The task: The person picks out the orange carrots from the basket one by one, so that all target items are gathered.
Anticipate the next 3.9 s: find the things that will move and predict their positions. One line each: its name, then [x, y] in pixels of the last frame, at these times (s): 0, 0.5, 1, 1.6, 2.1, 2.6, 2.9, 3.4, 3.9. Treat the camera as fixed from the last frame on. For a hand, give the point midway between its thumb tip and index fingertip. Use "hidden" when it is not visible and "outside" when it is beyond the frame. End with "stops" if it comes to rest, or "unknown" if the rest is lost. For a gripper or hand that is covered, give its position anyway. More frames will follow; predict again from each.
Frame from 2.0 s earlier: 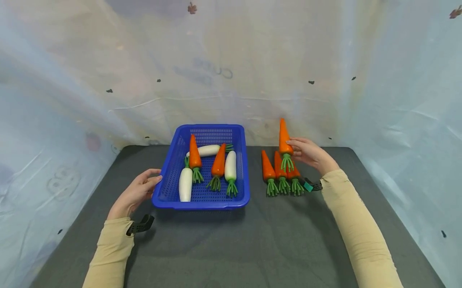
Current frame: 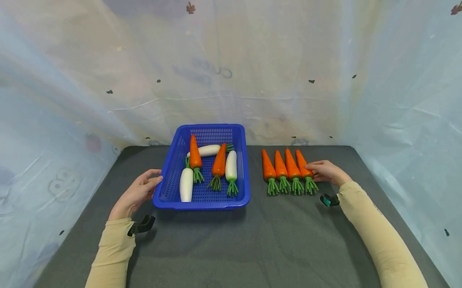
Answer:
right hand: [304, 167] [306, 168] [312, 158] [289, 138] [261, 137] [233, 142] [220, 144] [211, 148] [214, 146]

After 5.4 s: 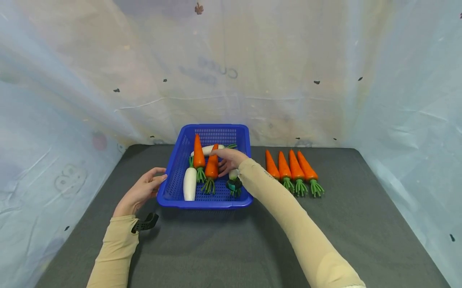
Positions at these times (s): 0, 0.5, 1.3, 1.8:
right hand: [211, 155] [209, 159] [206, 167] [207, 159]

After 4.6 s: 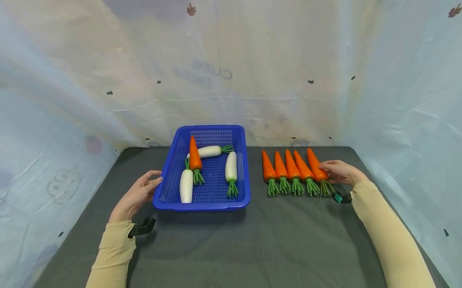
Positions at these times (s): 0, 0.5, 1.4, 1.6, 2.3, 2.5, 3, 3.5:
right hand: [317, 166] [317, 165] [320, 164] [320, 158] [284, 134] [267, 129] [232, 134] [209, 149]

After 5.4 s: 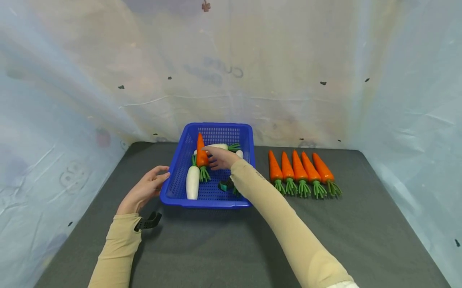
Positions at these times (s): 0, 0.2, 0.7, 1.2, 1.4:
orange toy carrot: [201, 155] [203, 158] [203, 163] [204, 154] [208, 148]
right hand: [200, 153] [200, 156] [198, 167] [201, 155] [204, 149]

